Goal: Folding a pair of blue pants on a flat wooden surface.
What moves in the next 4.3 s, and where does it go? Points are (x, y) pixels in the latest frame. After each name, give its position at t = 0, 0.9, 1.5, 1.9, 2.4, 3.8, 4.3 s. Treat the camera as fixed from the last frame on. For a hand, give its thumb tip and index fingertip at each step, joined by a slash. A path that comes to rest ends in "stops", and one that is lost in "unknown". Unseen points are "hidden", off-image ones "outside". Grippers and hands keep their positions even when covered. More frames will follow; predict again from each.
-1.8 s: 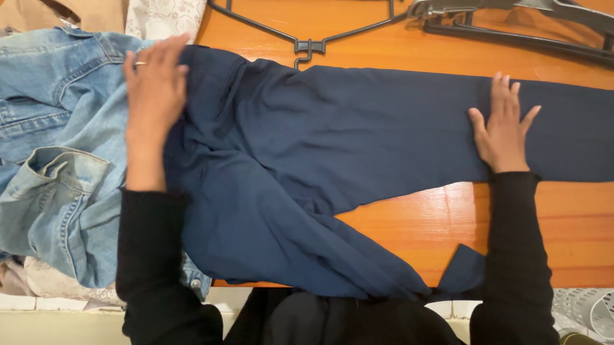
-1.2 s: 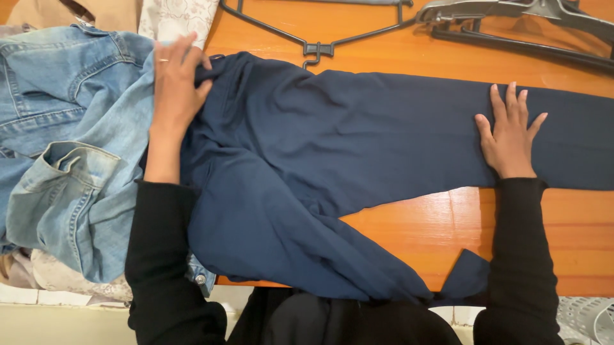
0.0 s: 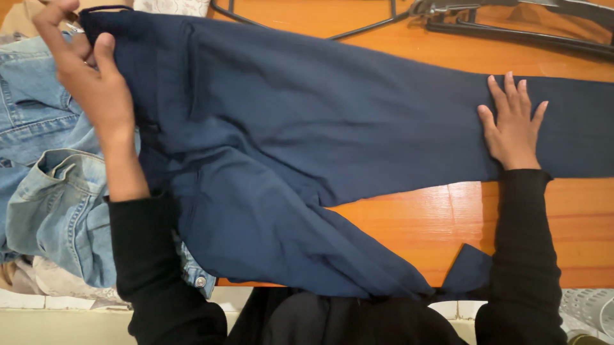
navy blue pants: (305, 153) (316, 155) stops
left hand: (104, 38)/(85, 15) (239, 111)/(219, 53) (243, 94)/(242, 56) (243, 95)/(244, 60) (237, 92)/(245, 58) (294, 99)/(296, 67) (313, 99)/(311, 80)
right hand: (482, 106)/(491, 78) (518, 103)/(532, 76) (388, 102)/(396, 65) (284, 157)/(268, 123) (397, 99)/(400, 65) (378, 113)/(373, 80) (378, 112)/(373, 79)

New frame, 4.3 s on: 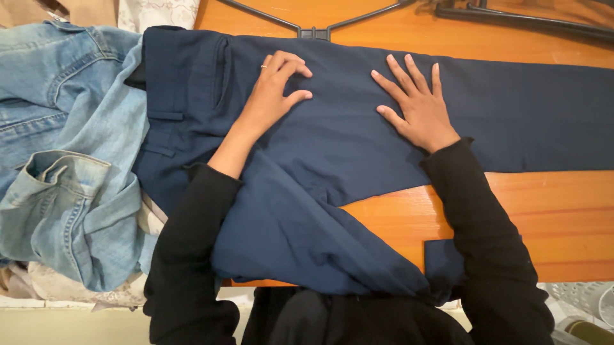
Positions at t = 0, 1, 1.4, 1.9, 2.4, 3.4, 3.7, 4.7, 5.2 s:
left hand: (311, 94)/(308, 75) (311, 83)/(308, 85) (311, 83)/(308, 83) (312, 84)/(307, 82) (309, 81)/(306, 84) (299, 71)/(302, 74) (297, 67)/(297, 71) (331, 98)/(338, 101) unknown

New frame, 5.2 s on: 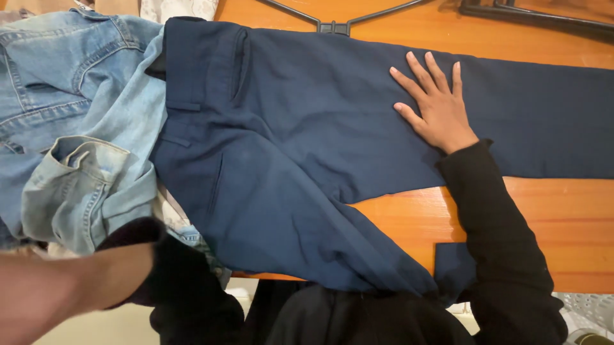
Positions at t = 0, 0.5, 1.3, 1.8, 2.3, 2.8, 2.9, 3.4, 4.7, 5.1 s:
right hand: (397, 104)/(392, 70) (393, 106)/(388, 73) (394, 105)/(389, 72) (393, 105)/(389, 71) (394, 104)/(389, 71) (395, 105)/(390, 71) (395, 104)/(390, 71) (394, 105)/(390, 72) (395, 106)/(391, 73) (369, 124)/(351, 99)

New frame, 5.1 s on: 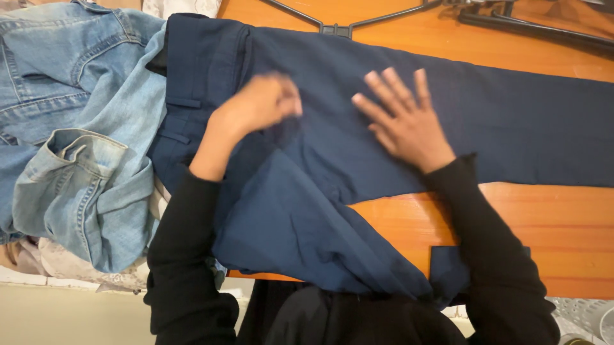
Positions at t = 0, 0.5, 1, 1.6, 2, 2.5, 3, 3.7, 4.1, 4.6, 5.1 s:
left hand: (301, 105)/(296, 107) (275, 60)/(254, 7) (260, 54)/(240, 11) (342, 121)/(348, 75) (310, 87)/(302, 49) (308, 88)/(298, 49) (334, 124)/(335, 74) (339, 150)/(342, 89) (310, 93)/(288, 50) (321, 109)/(323, 66) (317, 107)/(320, 67)
right hand: (370, 125)/(354, 98) (363, 132)/(343, 114) (427, 108)/(421, 71) (380, 111)/(388, 65) (426, 97)/(425, 66) (442, 87)/(443, 59) (346, 152)/(336, 116) (328, 171)/(325, 125) (483, 79)/(502, 51) (345, 146)/(329, 122) (575, 90)/(600, 74)

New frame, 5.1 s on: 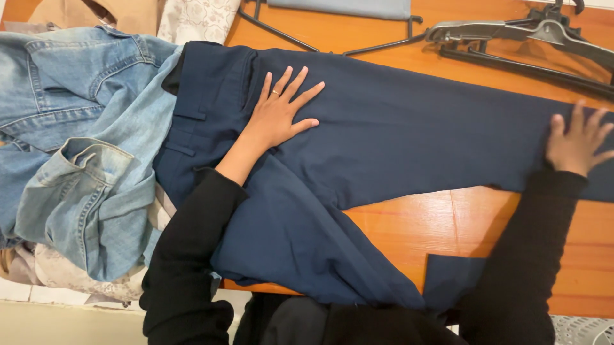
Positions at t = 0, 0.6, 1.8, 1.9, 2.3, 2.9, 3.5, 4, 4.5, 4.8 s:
right hand: (560, 115)/(583, 101) (341, 168)/(326, 141) (331, 176)/(325, 138) (323, 189)/(311, 155) (469, 115)/(479, 84) (571, 121)/(599, 106) (386, 139)/(380, 108) (542, 112)/(559, 91) (493, 98)/(494, 80) (361, 155)/(353, 123)

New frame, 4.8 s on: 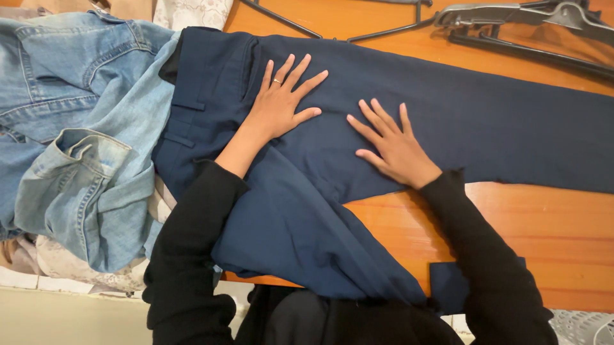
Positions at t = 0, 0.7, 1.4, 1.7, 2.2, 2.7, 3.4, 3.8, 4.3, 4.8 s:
left hand: (320, 110)/(325, 74) (320, 110)/(325, 73) (314, 96)/(319, 60) (256, 60)/(240, 49) (257, 65)/(246, 53) (247, 70)/(242, 72) (301, 93)/(300, 50) (256, 71)/(264, 44) (246, 101)/(254, 100) (250, 127)/(256, 110)
right hand: (361, 148)/(353, 115) (576, 108)/(600, 92) (403, 119)/(397, 90) (418, 110)/(414, 83) (418, 110)/(413, 84) (419, 108)/(414, 81) (419, 108)/(414, 81) (470, 101)/(466, 73) (510, 95)/(513, 69) (511, 95)/(514, 69)

